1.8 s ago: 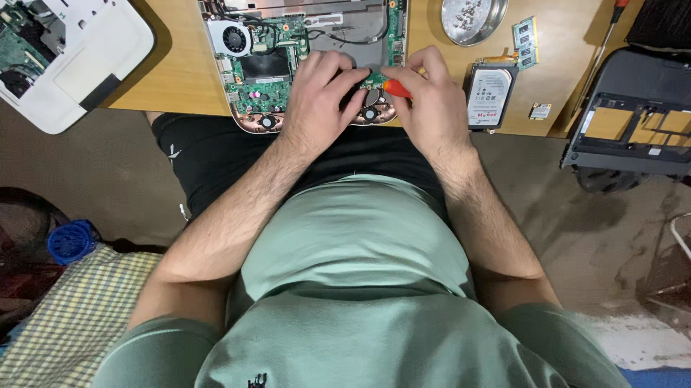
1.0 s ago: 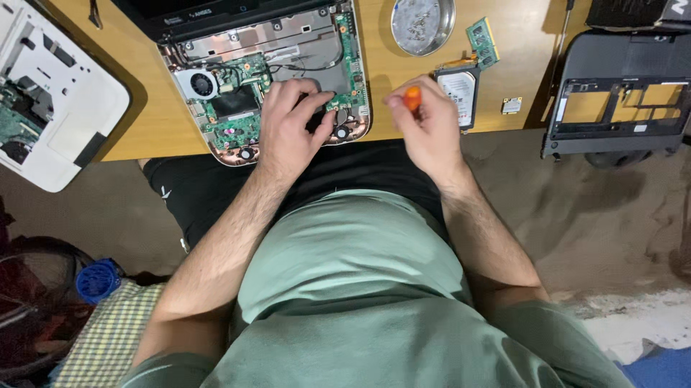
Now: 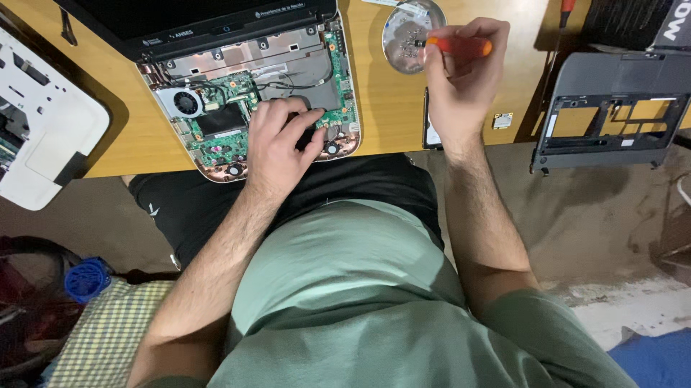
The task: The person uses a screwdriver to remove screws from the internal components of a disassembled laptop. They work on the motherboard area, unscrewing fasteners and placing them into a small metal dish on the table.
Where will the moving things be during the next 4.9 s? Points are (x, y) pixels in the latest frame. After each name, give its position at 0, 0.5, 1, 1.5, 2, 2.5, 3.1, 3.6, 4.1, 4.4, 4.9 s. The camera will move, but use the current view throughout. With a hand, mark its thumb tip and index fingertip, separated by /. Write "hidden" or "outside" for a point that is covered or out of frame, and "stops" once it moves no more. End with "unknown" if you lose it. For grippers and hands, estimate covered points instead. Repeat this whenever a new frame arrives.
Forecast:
orange-red handled screwdriver: (456, 46) (452, 44) (443, 51) (382, 102) (369, 107) (363, 109) (364, 110) (368, 109) (368, 114) (369, 116) (361, 126)
right hand: (434, 47)/(462, 39) (429, 45)/(459, 36) (429, 50)/(440, 47) (362, 114)/(384, 92) (347, 119)/(376, 100) (344, 118)/(371, 100) (341, 118)/(371, 101) (346, 119)/(373, 98) (348, 121)/(372, 103) (348, 121)/(373, 105) (342, 130)/(361, 116)

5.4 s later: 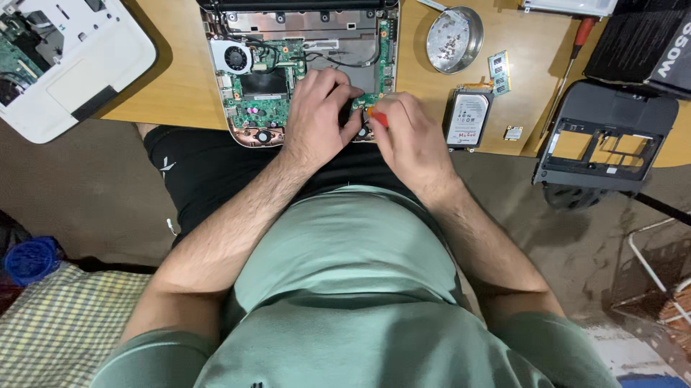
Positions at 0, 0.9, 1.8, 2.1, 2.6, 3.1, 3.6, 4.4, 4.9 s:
orange-red handled screwdriver: (377, 116) (371, 112) (365, 112) (367, 111) (365, 124) (369, 112) (369, 113) (366, 112) (363, 112)
right hand: (373, 120)/(376, 109) (381, 107)/(384, 111) (377, 111)/(359, 106) (369, 115)/(368, 106) (370, 118)/(355, 123) (382, 117)/(364, 111) (376, 112)/(368, 113) (379, 105)/(385, 120) (375, 109)/(368, 107)

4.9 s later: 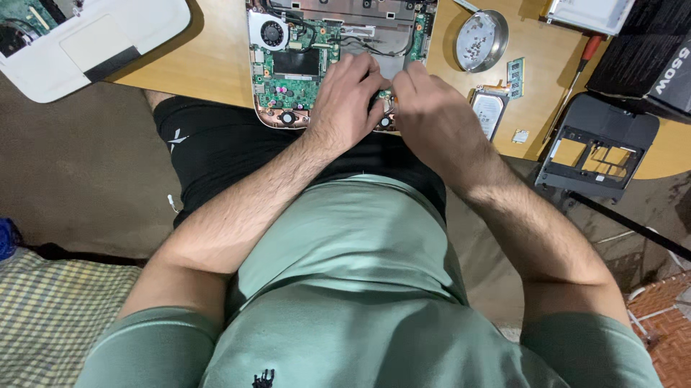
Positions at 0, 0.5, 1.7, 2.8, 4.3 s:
right hand: (407, 100)/(402, 97) (404, 101)/(404, 100) (393, 99)/(421, 113) (402, 86)/(422, 109) (418, 103)/(413, 97)

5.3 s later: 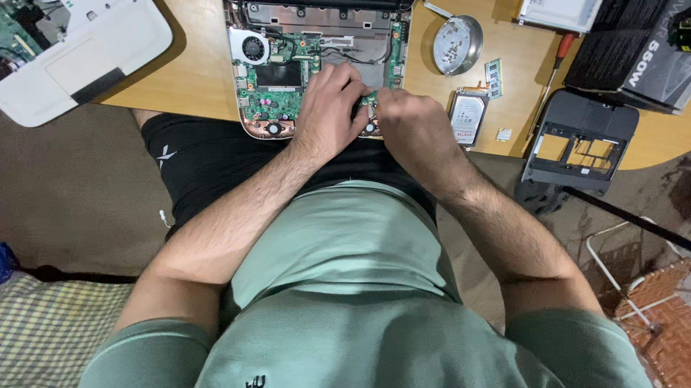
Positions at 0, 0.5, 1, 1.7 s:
orange-red handled screwdriver: (379, 109) (381, 108) (389, 109) (432, 118)
left hand: (364, 107)/(365, 91) (362, 108)/(367, 89) (365, 108)/(368, 86) (384, 108)/(384, 90)
right hand: (396, 104)/(391, 114) (391, 100)/(390, 107) (389, 108)/(394, 107) (406, 127)/(420, 128)

